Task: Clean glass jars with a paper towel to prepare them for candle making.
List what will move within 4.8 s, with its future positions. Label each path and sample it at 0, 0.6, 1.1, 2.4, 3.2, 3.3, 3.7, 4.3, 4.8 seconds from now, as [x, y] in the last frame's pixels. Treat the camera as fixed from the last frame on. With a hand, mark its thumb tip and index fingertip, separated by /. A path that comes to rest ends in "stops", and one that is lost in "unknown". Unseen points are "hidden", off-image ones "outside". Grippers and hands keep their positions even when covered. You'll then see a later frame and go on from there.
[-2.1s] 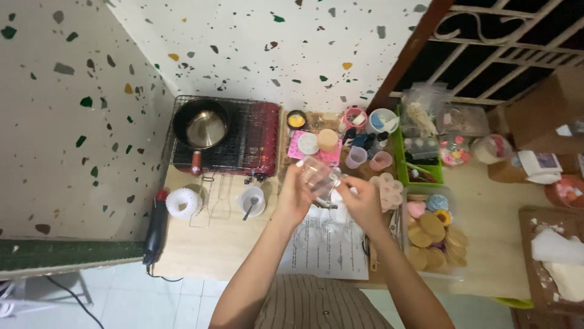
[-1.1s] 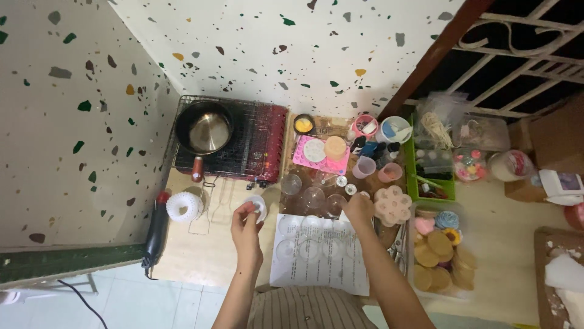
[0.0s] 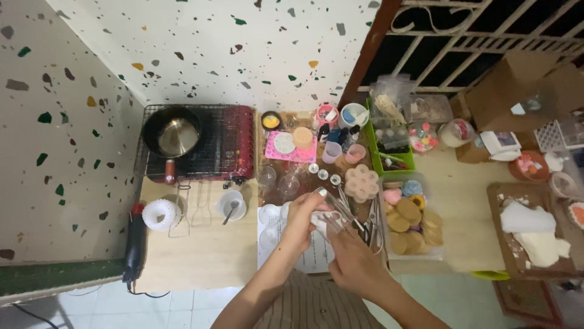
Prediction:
clear glass jar: [332, 218] [331, 200] [321, 206] [321, 193] [321, 175] [312, 187] [312, 187] [312, 184] hidden
clear glass jar: [270, 216] [270, 216] [270, 216] [270, 216] [270, 216] [270, 216] [267, 216] [280, 196] [302, 195]
white paper towel: [325, 222] [339, 211] [323, 214] [331, 205] [331, 190] [324, 195] [323, 197] [294, 207] [320, 216]
left hand: [320, 196]/[323, 199] [327, 209]/[331, 176] [307, 204]/[328, 180] [311, 182]/[312, 164] [259, 180]/[258, 169] [245, 192]/[250, 193] [261, 218]/[256, 212] [268, 203]/[269, 195] [278, 180]/[299, 180]
right hand: [337, 259]/[329, 231] [345, 242]/[341, 208] [340, 236]/[321, 208] [339, 228]/[336, 199] [330, 176]/[333, 182] [322, 180]/[328, 184] [322, 184]/[331, 186] [286, 208]/[295, 192] [326, 200]/[321, 186]

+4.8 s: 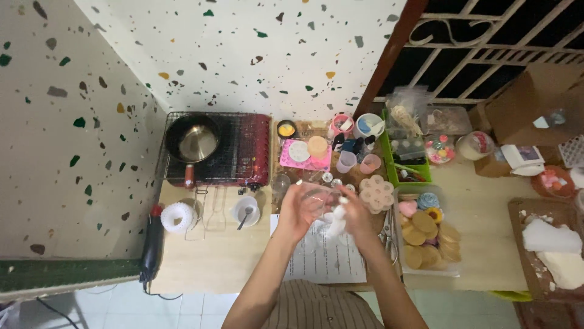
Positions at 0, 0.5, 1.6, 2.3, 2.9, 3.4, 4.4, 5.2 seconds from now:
clear glass jar: [318, 200] [340, 211] [344, 201] [337, 194] [328, 197] [322, 197] [338, 200] [328, 204]
white paper towel: [336, 222] [332, 210] [347, 210] [347, 208] [340, 222] [343, 209] [362, 201] [337, 207]
left hand: [295, 184]/[316, 185] [333, 188]/[339, 189] [338, 209]/[352, 160] [342, 200]/[339, 156] [325, 184]/[335, 175] [324, 193]/[328, 179] [336, 218]/[339, 175] [318, 203]/[316, 169]
right hand: [342, 205]/[337, 192] [340, 251]/[339, 224] [349, 237]/[348, 197] [361, 221]/[352, 199] [362, 246]/[347, 219] [360, 213]/[358, 199] [375, 201]/[373, 190] [344, 202]/[339, 201]

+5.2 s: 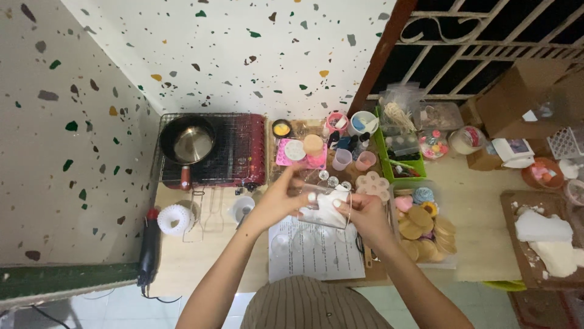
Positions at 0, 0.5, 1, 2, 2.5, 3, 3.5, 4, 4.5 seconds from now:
clear glass jar: [322, 206] [325, 210] [348, 215] [346, 224] [331, 221] [284, 203] [277, 214] [280, 219] hidden
clear glass jar: hidden hidden hidden hidden hidden [301, 216] [301, 216] [305, 211] [320, 190]
white paper towel: [331, 208] [322, 221] [339, 224] [339, 227] [333, 232] [357, 206] [311, 215] [315, 208] [344, 210]
left hand: [312, 205]/[309, 171] [318, 184]/[323, 195] [335, 185]/[342, 210] [344, 204]/[345, 222] [323, 242]/[334, 205] [290, 220]/[278, 192] [282, 227]/[271, 201] [283, 231]/[271, 206] [296, 176]/[313, 174]
right hand: [338, 204]/[333, 203] [345, 241]/[329, 221] [362, 247]/[349, 225] [349, 269]/[331, 230] [338, 240]/[330, 229] [369, 213]/[365, 205] [313, 217]/[316, 217] [311, 207]/[319, 211] [359, 204]/[352, 193]

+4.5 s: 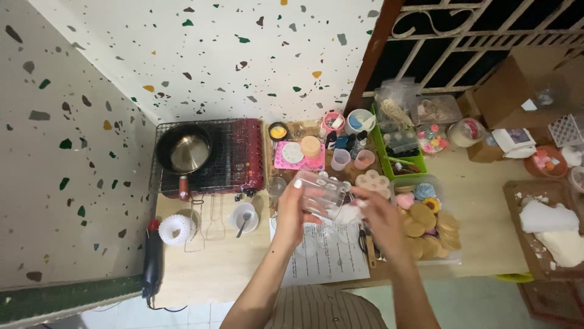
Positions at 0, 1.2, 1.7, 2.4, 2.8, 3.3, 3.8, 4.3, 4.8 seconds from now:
clear glass jar: [322, 195] [358, 204] [354, 220] [361, 219] [377, 217] [344, 209] [328, 201] [332, 208] [323, 211]
white paper towel: [348, 214] [351, 223] [344, 238] [337, 224] [354, 225] [345, 218] [401, 197] [345, 211] [320, 234]
left hand: [296, 182]/[314, 179] [353, 236]/[356, 181] [352, 209]/[355, 180] [342, 190]/[357, 169] [347, 244]/[351, 167] [336, 193]/[334, 163] [299, 181]/[310, 159] [312, 179]/[326, 173] [315, 220]/[336, 187]
right hand: [362, 208]/[355, 196] [380, 237]/[360, 200] [357, 265]/[350, 233] [346, 254]/[355, 234] [382, 262]/[373, 224] [357, 238]/[354, 203] [407, 223]/[414, 204] [362, 225]/[354, 216] [330, 219]/[318, 211]

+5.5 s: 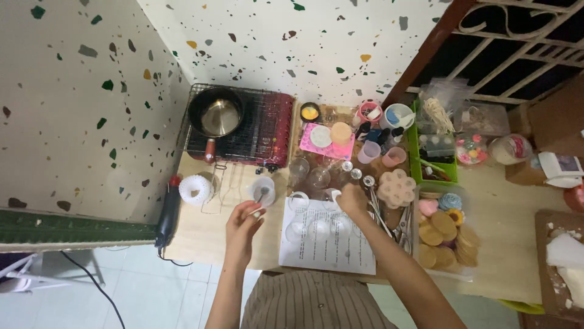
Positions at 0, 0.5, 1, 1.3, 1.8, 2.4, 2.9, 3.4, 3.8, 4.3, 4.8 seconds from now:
clear glass jar: hidden hidden [347, 204] [353, 202] [353, 205] [368, 212] [379, 214] [387, 228] [377, 219] [378, 218] [382, 221]
white paper towel: [336, 196] [326, 200] [355, 200] [358, 198] [399, 213] [373, 222] [360, 202] [373, 211] [360, 217] [359, 215] [361, 224]
left hand: [255, 214]/[254, 201] [256, 219]/[257, 211] [264, 217]/[266, 210] [284, 217]/[288, 211] [339, 183]/[349, 180] [362, 185]/[368, 194] [377, 208]/[382, 194] [381, 218]/[398, 196] [380, 229]/[394, 197] [370, 190]/[384, 190] [378, 224]/[400, 197]
right hand: [340, 194]/[345, 195] [333, 200]/[332, 199] [358, 197]/[361, 199] [363, 199]/[366, 200] [389, 222]/[393, 208] [390, 250]/[384, 229] [367, 272]/[358, 225] [374, 259]/[372, 219] [369, 257]/[364, 225] [375, 250]/[356, 213] [367, 265]/[366, 221]

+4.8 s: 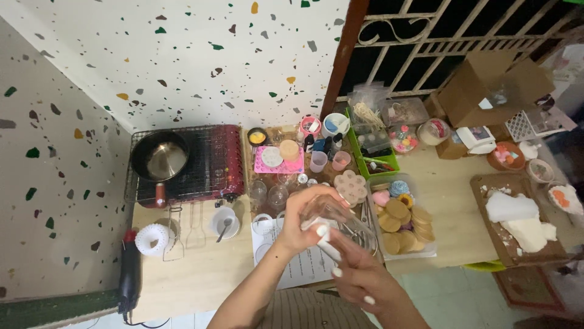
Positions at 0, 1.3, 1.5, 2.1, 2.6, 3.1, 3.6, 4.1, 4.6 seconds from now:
clear glass jar: [334, 225] [330, 202] [326, 196] [308, 190] [310, 202] [309, 200] [322, 196] [327, 212] [315, 216]
white paper towel: [320, 233] [309, 186] [314, 214] [344, 221] [323, 211] [335, 195] [325, 214] [340, 217] [323, 213]
left hand: [326, 228]/[340, 198] [316, 184]/[316, 172] [311, 190]/[315, 165] [291, 174]/[298, 158] [292, 182]/[303, 173] [294, 190]/[298, 174] [317, 201]/[319, 164] [241, 230]/[239, 219] [238, 243]/[236, 234]
right hand: [334, 270]/[325, 229] [321, 234]/[312, 199] [317, 245]/[310, 207] [350, 233]/[352, 227] [339, 237]/[331, 219] [336, 206]/[337, 198] [330, 211]/[324, 207] [340, 212]/[346, 213] [323, 212]/[328, 209]

